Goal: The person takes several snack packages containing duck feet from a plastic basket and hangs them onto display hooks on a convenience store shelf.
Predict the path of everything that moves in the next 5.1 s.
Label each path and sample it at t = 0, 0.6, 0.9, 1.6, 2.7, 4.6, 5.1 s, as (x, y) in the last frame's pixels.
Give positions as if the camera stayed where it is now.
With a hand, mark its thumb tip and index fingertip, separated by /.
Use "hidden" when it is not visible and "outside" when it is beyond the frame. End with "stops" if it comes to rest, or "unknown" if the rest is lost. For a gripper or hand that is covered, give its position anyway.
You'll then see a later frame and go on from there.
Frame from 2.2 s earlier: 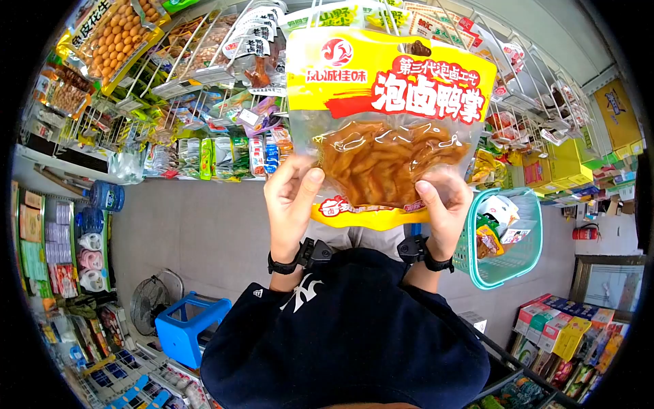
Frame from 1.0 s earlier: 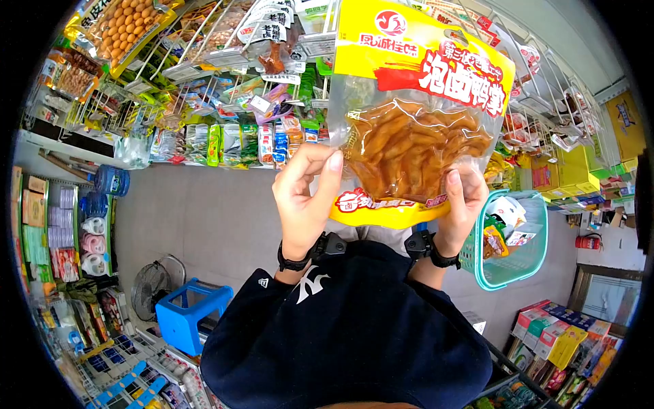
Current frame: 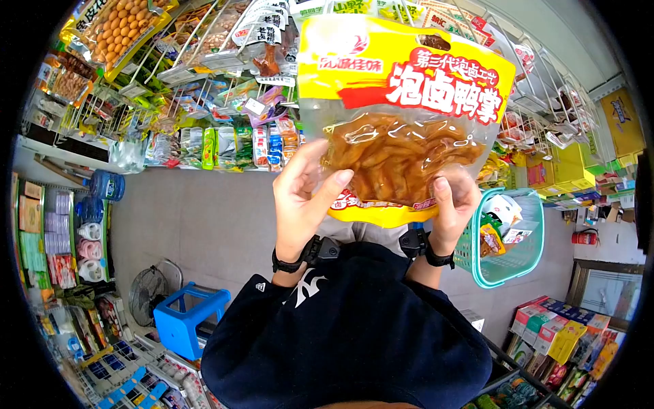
yellow duck feet snack package: (399, 125) (394, 127) (392, 128) (357, 108) (330, 92) (440, 120) (434, 121)
left hand: (344, 170)/(326, 140) (347, 168)/(330, 144) (344, 164)/(327, 139) (305, 148)/(301, 122) (319, 145)/(299, 131) (363, 179)/(353, 156) (360, 192)/(355, 166)
right hand: (435, 177)/(434, 173) (427, 176)/(429, 171) (426, 179)/(429, 172) (414, 191)/(417, 170) (436, 158)/(436, 129) (474, 183)/(471, 145) (464, 188)/(466, 148)

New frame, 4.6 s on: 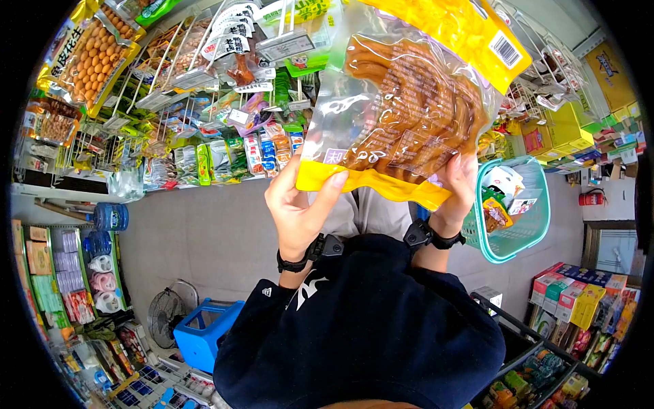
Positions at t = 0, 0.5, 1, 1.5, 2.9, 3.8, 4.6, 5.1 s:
yellow duck feet snack package: (411, 97) (405, 100) (402, 99) (396, 99) (379, 106) (378, 107) (397, 88) (268, 117)
left hand: (340, 171)/(327, 149) (341, 184)/(332, 159) (342, 187)/(337, 172) (342, 189)/(333, 179) (330, 198)/(322, 193) (332, 198)/(322, 191) (331, 181)/(275, 124) (325, 193)/(292, 145)
right hand: (458, 157)/(451, 118) (449, 164)/(446, 122) (444, 168)/(440, 124) (443, 169)/(438, 124) (430, 182)/(424, 134) (430, 181)/(424, 135) (400, 170)/(407, 141) (324, 220)/(302, 172)

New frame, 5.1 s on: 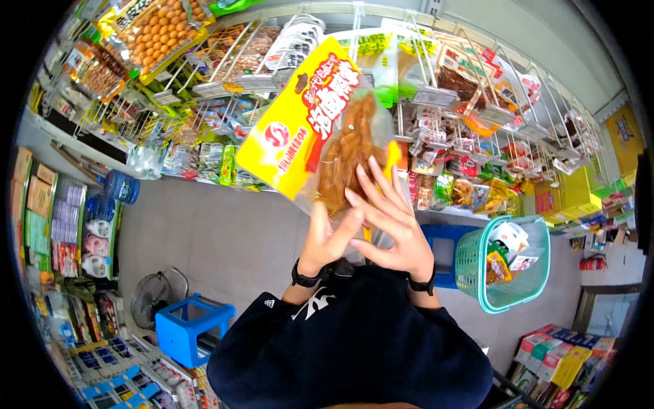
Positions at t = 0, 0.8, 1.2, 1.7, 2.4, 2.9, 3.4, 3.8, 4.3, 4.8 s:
yellow duck feet snack package: (329, 138) (349, 160) (345, 139) (329, 128) (332, 154) (326, 133) (328, 107) (321, 59) (316, 21) outside
left hand: (364, 214)/(342, 167) (289, 188)/(305, 163) (309, 180)/(300, 150) (309, 179)/(294, 151) (306, 182)/(298, 167) (302, 170)/(293, 157) (304, 155)/(296, 138) (301, 130)/(294, 101) (261, 33)/(271, 17) outside
right hand: (357, 237)/(350, 192) (407, 195)/(420, 163) (403, 188)/(414, 161) (414, 188)/(406, 170) (372, 177)/(373, 177) (360, 160)/(362, 161) (399, 147)/(417, 104) (417, 91)/(417, 48) (404, 7)/outside outside

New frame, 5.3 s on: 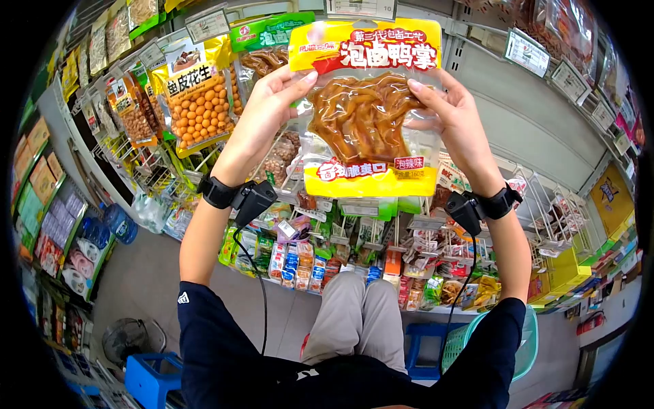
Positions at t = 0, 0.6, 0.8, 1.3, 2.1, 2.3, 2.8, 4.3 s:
yellow duck feet snack package: (368, 108) (360, 94) (361, 82) (370, 68) stops
left hand: (313, 73)/(322, 64) (307, 76)/(307, 84) (315, 66)/(314, 74) (332, 52)/(329, 57) (356, 74)/(343, 52) (352, 79)/(342, 59) (338, 145)/(343, 128) (342, 303)/(344, 296)
right hand: (420, 82)/(413, 66) (409, 82)/(402, 91) (403, 69)/(398, 80) (404, 54)/(401, 61) (403, 50)/(403, 57) (401, 61)/(405, 68) (423, 92)/(428, 91) (422, 308)/(418, 305)

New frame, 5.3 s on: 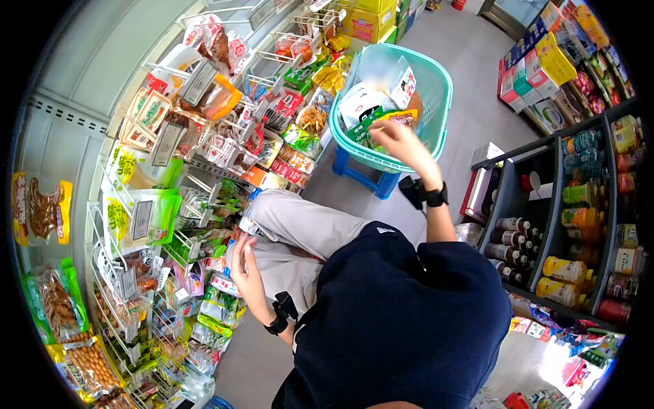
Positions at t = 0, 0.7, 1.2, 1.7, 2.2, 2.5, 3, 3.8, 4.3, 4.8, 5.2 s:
yellow duck feet snack package: (396, 127) (395, 133) (395, 135) (408, 92) (354, 88) (291, 137) (232, 224) (167, 258) (175, 264) (174, 265) (172, 272)
left hand: (247, 247)/(246, 235) (226, 272)/(224, 263) (226, 266)/(225, 255) (222, 273)/(220, 264) (239, 251)/(236, 240) (257, 241)/(235, 224) (236, 266)/(229, 257) (181, 312)/(173, 305) (207, 313)/(190, 303) (205, 313)/(187, 304) (200, 318)/(184, 308)
right hand: (375, 131)/(373, 129) (412, 113)/(413, 108) (411, 112)/(414, 106) (416, 68)/(421, 65) (385, 49)/(388, 53) (337, 70)/(337, 72) (221, 148)/(212, 138) (191, 258)/(181, 242) (195, 260)/(183, 245) (189, 257)/(183, 245) (197, 288)/(177, 263)

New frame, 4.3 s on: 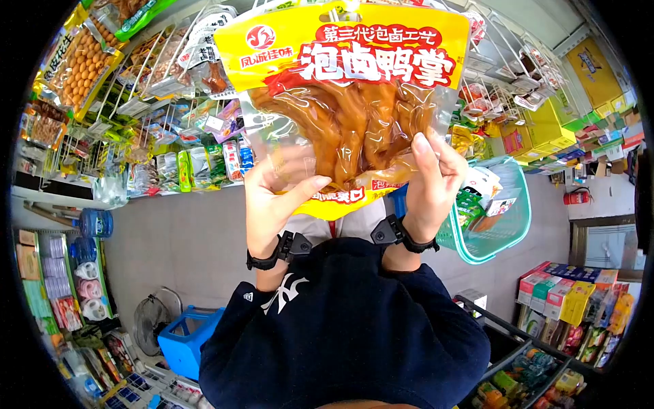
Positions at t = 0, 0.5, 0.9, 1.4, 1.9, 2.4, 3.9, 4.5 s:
yellow duck feet snack package: (342, 110) (337, 110) (325, 109) (326, 112) (339, 112) (338, 116) (358, 118) (347, 117)
left hand: (322, 177)/(311, 149) (320, 174)/(310, 146) (309, 171)/(299, 145) (314, 182)/(302, 149) (322, 186)/(309, 156) (321, 190)/(308, 156) (325, 191)/(307, 144) (316, 187)/(296, 142)
right hand: (415, 145)/(420, 126) (409, 136)/(401, 121) (382, 159)/(384, 121) (370, 164)/(371, 142) (378, 164)/(383, 131) (378, 167)/(384, 131) (369, 164)/(380, 128) (401, 159)/(401, 133)

